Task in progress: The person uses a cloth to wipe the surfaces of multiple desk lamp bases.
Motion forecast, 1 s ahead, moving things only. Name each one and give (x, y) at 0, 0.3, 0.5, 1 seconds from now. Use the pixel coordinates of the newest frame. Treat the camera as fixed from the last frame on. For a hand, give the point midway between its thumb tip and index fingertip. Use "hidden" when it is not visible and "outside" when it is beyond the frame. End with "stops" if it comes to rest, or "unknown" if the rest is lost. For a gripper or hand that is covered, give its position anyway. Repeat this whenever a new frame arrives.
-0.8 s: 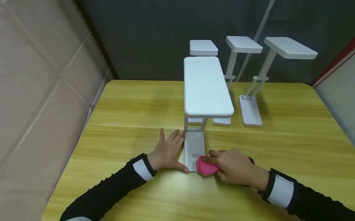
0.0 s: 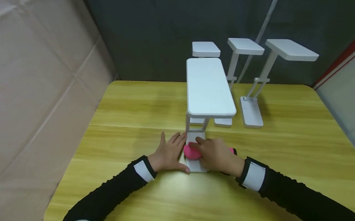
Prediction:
rolled pink cloth: (193, 152) (199, 174) (205, 168) (206, 148)
right hand: (197, 152) (202, 172) (206, 166) (210, 146)

